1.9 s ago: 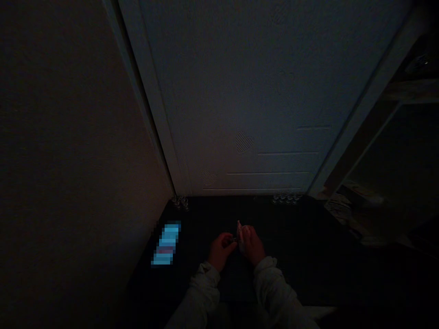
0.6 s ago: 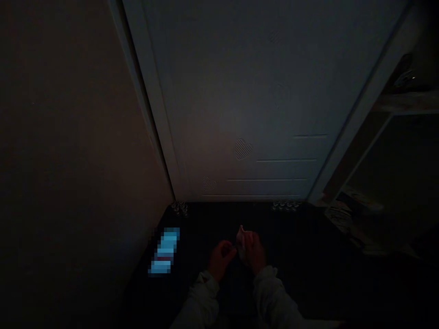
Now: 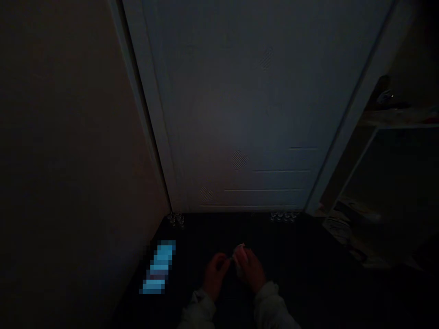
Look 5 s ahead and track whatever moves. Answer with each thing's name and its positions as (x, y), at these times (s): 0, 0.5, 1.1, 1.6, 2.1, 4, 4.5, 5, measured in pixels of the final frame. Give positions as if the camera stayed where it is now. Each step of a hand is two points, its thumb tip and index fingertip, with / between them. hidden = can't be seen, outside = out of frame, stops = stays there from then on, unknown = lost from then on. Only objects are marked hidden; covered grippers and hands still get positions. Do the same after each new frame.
pink and white striped cloth: (239, 256) (240, 256) (238, 261) (235, 259) (234, 259) (258, 273) (254, 265) (246, 261)
small clear stemmed glass: (232, 258) (231, 259) (227, 258) (224, 256) (224, 255) (218, 245) (215, 247) (228, 254)
left hand: (230, 260)/(228, 258) (228, 258)/(228, 256) (224, 255)/(226, 253) (220, 253)/(223, 251) (223, 255)/(223, 251) (208, 250)/(210, 247) (209, 250)/(209, 248) (227, 257)/(224, 251)
right hand: (239, 252)/(237, 255) (238, 252)/(237, 255) (235, 260)/(235, 262) (233, 259)/(230, 255) (233, 256)/(232, 252) (260, 294)/(264, 302) (235, 264)/(230, 257) (246, 246)/(236, 244)

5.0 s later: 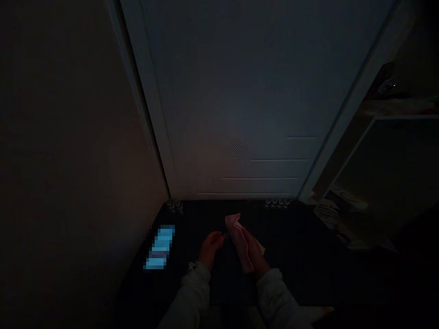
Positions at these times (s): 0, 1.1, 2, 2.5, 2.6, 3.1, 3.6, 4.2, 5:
pink and white striped cloth: (241, 241) (241, 250) (240, 250) stops
right hand: (242, 228)/(233, 227) (233, 236)/(229, 236) (228, 241)/(228, 244) (224, 245)/(224, 244) (224, 245)/(224, 243) (227, 241)/(226, 242) (228, 241)/(225, 243) (230, 239)/(227, 241) (231, 238)/(230, 236)

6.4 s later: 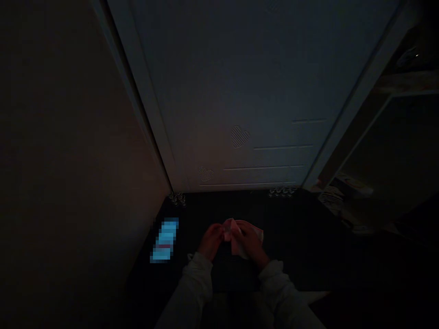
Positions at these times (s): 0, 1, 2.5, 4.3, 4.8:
pink and white striped cloth: (239, 237) (240, 239) (235, 193) (230, 186) (232, 192)
small clear stemmed glass: (226, 229) (226, 231) (229, 186) (233, 189) (233, 192)
left hand: (222, 229)/(222, 227) (218, 226)/(221, 228) (222, 183)/(223, 184) (226, 197)/(223, 188) (222, 192)/(222, 180)
right hand: (234, 227)/(231, 228) (234, 230)/(231, 226) (235, 181)/(237, 185) (223, 184)/(221, 193) (226, 190)/(225, 193)

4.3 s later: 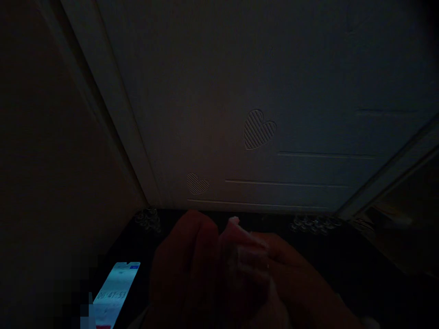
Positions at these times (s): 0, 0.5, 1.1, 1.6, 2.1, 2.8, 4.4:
pink and white striped cloth: (247, 265) (248, 265) (243, 252) (249, 266) outside (238, 298) (240, 282)
small clear stemmed glass: (251, 260) (253, 276) (242, 264) (244, 267) (244, 306) (246, 281) (252, 279)
left hand: (229, 263)/(225, 247) (221, 267)/(225, 236) (208, 224)/(213, 254) (214, 230)/(221, 267) (212, 242)/(216, 279) (213, 230)/(226, 268) (211, 246)/(217, 247)
right hand: (227, 256)/(219, 282) (234, 263)/(227, 252) (234, 255)/(233, 259) (246, 251)/(250, 261) (248, 300)/(235, 295) (242, 268)/(230, 266) (248, 267)/(241, 287)

